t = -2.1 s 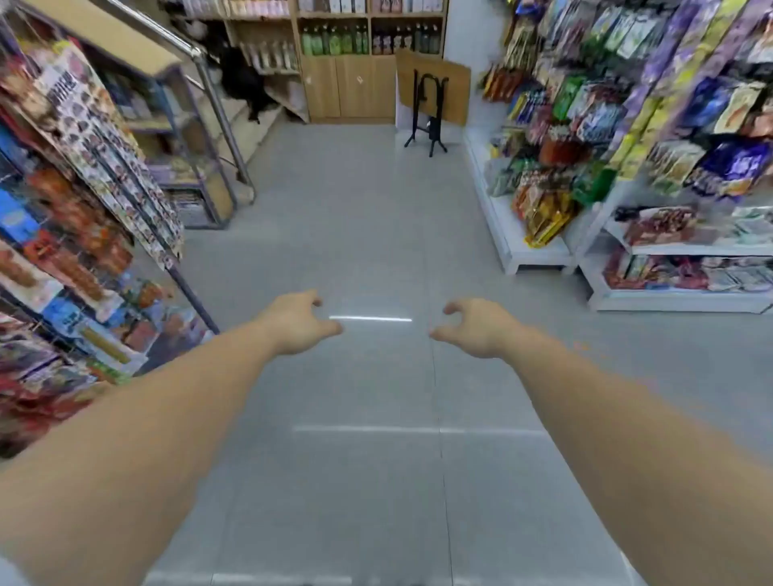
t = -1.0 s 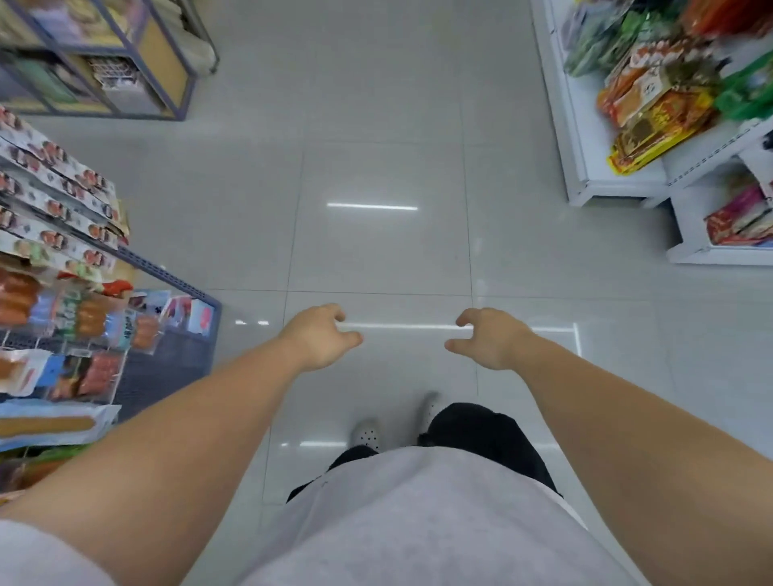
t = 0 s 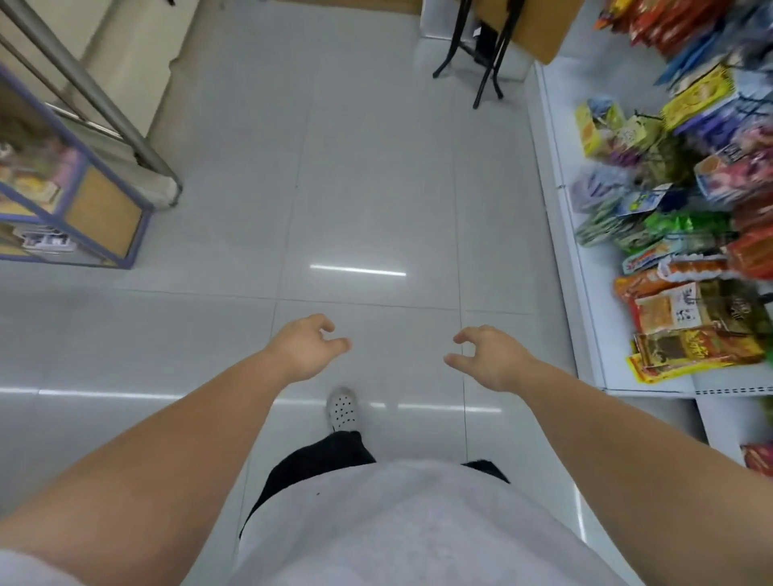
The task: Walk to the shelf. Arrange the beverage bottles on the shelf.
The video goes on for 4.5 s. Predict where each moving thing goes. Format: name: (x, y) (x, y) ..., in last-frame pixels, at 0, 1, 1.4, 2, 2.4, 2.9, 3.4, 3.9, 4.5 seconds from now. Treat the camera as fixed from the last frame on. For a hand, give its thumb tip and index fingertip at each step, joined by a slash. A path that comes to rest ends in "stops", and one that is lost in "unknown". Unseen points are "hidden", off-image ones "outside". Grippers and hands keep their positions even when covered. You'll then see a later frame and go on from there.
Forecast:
left hand: (352, 341)/(334, 329) outside/(351, 0) outside outside outside outside outside outside outside
right hand: (446, 354)/(457, 339) (425, 6)/(433, 18) outside outside outside outside outside outside outside

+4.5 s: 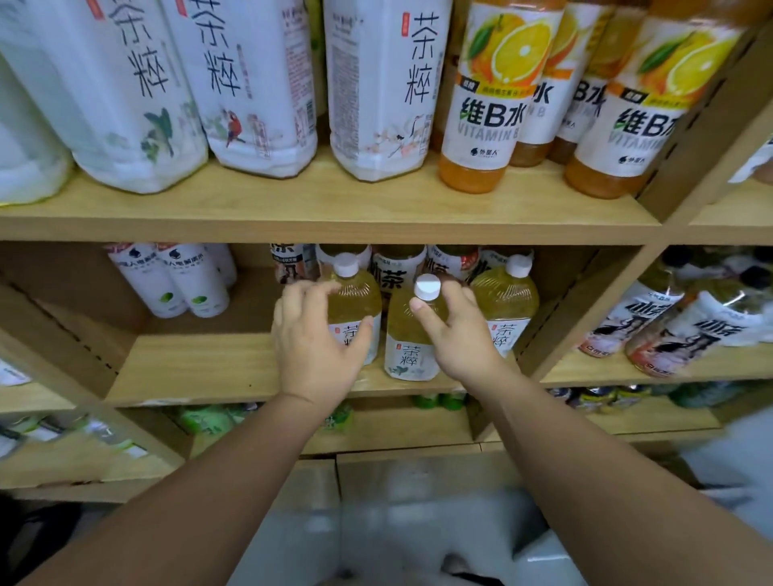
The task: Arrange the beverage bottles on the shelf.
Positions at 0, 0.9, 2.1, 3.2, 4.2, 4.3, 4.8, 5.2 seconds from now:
large green tea bottle with white label: (415, 329) (404, 321) (499, 346) outside outside outside outside outside
lemon vitamin C water bottle: (747, 161) (747, 161) (747, 161) (747, 161) (756, 69) outside outside (754, 106)
left hand: (364, 318)/(333, 292) (418, 344)/(396, 298) (556, 284)/(550, 276) outside outside/(720, 80) outside/(754, 80) outside (731, 185)/(733, 89)
right hand: (415, 299)/(423, 298) (423, 289)/(434, 277) (512, 368)/(520, 275) outside outside outside outside outside

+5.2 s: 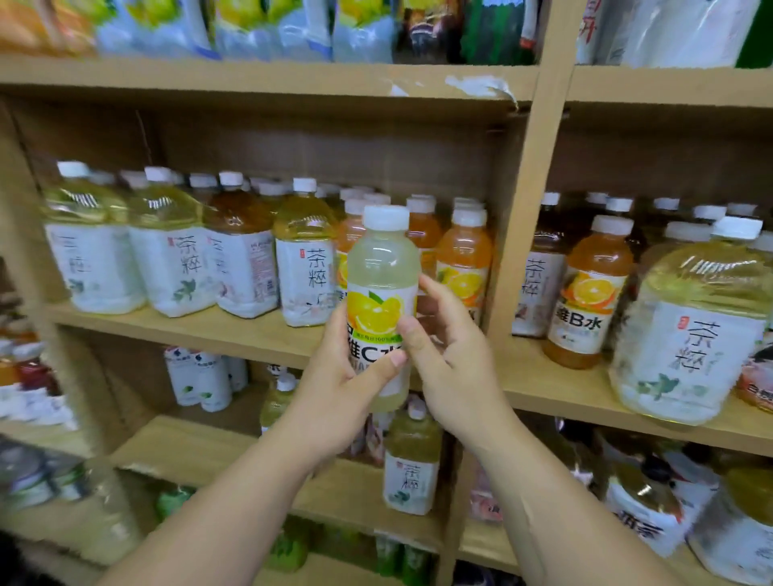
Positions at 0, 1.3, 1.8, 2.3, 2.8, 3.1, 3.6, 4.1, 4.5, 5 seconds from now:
lemon vitamin C water bottle: (382, 308) outside outside (4, 245) (75, 234) (77, 232) (74, 244) stops
large green tea bottle with white label: (92, 242) (92, 242) (77, 239) (46, 251) (80, 285) (85, 287) (92, 315) (157, 423) (208, 425) (204, 416)
left hand: (398, 349)/(387, 299) (18, 288)/outside outside (20, 282)/outside (88, 265)/(68, 237) (89, 267)/(38, 234) (47, 343)/(75, 281) (140, 460)/(157, 401) (203, 450)/(207, 411) (201, 439)/(208, 404)
right hand: (400, 313)/(407, 270) (29, 211)/(59, 178) (31, 167)/(63, 173) outside/(39, 170) (60, 197)/(70, 205) (65, 200)/(77, 213) (72, 230)/(93, 242) (138, 367)/(162, 367) (199, 385)/(219, 392) (199, 379)/(207, 394)

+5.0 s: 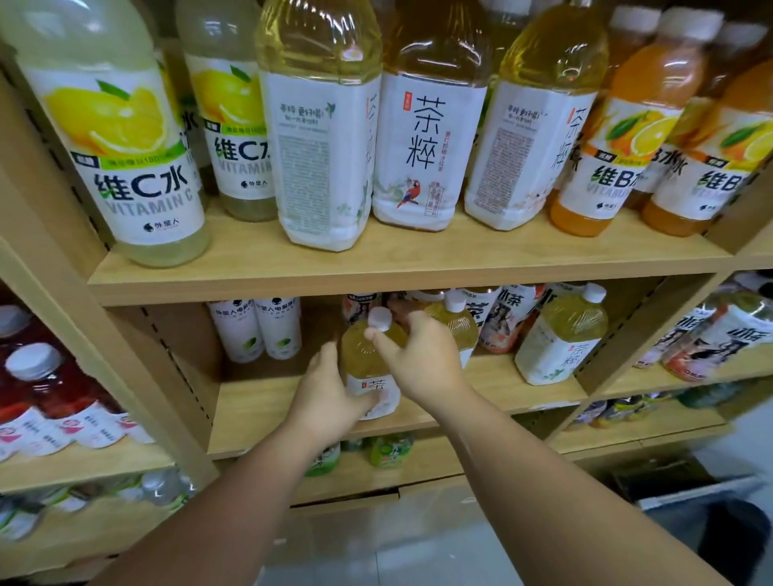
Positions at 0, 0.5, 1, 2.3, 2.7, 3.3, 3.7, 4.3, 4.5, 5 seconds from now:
large green tea bottle with white label: (321, 121) (322, 95) (324, 107) (288, 375) (292, 368) (283, 383) stops
left hand: (383, 390)/(352, 349) (343, 211)/(276, 139) (365, 168)/(290, 129) (303, 414)/(270, 383) (309, 406)/(267, 368) (445, 409)/(420, 355) outside/(741, 319) outside outside outside/(767, 146)
right hand: (369, 324)/(397, 339) (386, 194)/(372, 152) (382, 168)/(391, 117) (315, 391)/(327, 336) (306, 390)/(329, 335) (500, 393)/(499, 369) outside outside outside outside

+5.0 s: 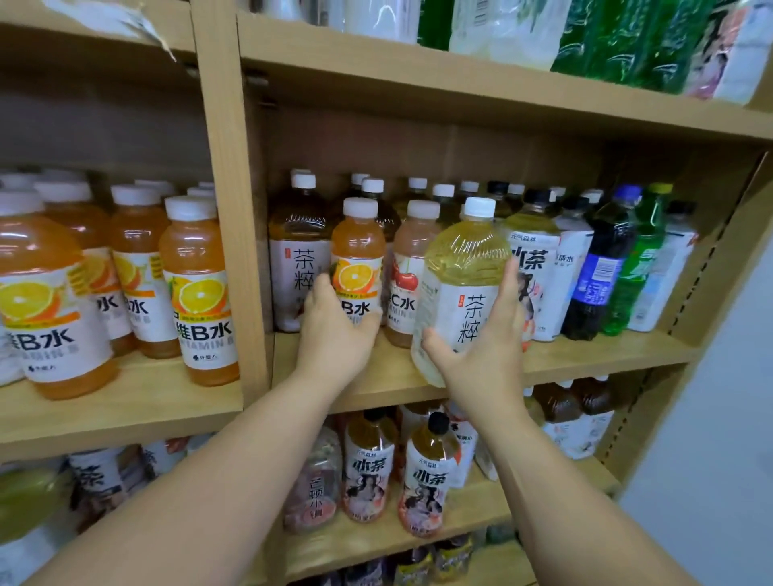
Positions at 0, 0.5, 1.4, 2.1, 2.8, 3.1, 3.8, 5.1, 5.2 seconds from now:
large green tea bottle with white label: (465, 296) (470, 294) (464, 291) (464, 291) (464, 291) (464, 291) (510, 300) (470, 294) (448, 293)
orange vitamin B water bottle: (358, 268) (375, 283) (118, 321) (150, 303) (117, 287) (126, 298) stops
pink cherry vitamin C water bottle: (412, 273) (412, 273) (412, 273) (412, 273) (412, 273) (412, 273) (414, 272) (366, 290) (350, 306)
left hand: (376, 310)/(340, 280) (401, 328)/(362, 286) (143, 374)/(103, 332) (128, 367)/(83, 306) (120, 350)/(79, 304) (259, 334)/(230, 282) (424, 297)/(399, 269) (394, 329)/(362, 282) (380, 347)/(347, 301)
right hand: (425, 328)/(517, 255) (441, 318)/(515, 257) (141, 422)/(132, 332) (126, 382)/(153, 302) (147, 374)/(150, 313) (345, 329)/(362, 303) (471, 330)/(577, 257) (436, 355)/(517, 262) (414, 354)/(493, 260)

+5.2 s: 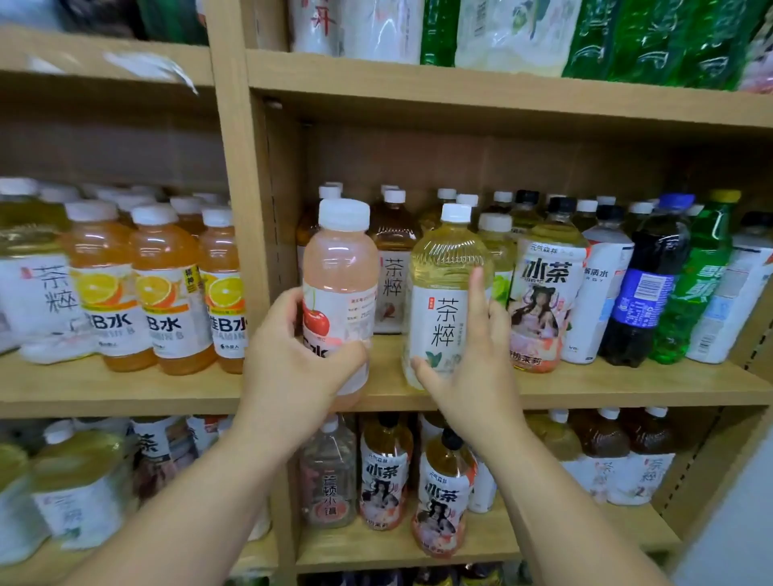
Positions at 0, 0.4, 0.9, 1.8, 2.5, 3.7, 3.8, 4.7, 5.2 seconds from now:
large green tea bottle with white label: (447, 298) (416, 300) stops
pink cherry vitamin C water bottle: (339, 304) (231, 314) outside outside outside outside outside outside outside
left hand: (366, 345)/(337, 299) (266, 365)/(240, 317) (49, 360)/(6, 320) outside outside outside outside outside outside
right hand: (410, 358)/(486, 267) (344, 328)/(406, 250) (83, 322)/(107, 235) outside outside outside outside outside outside

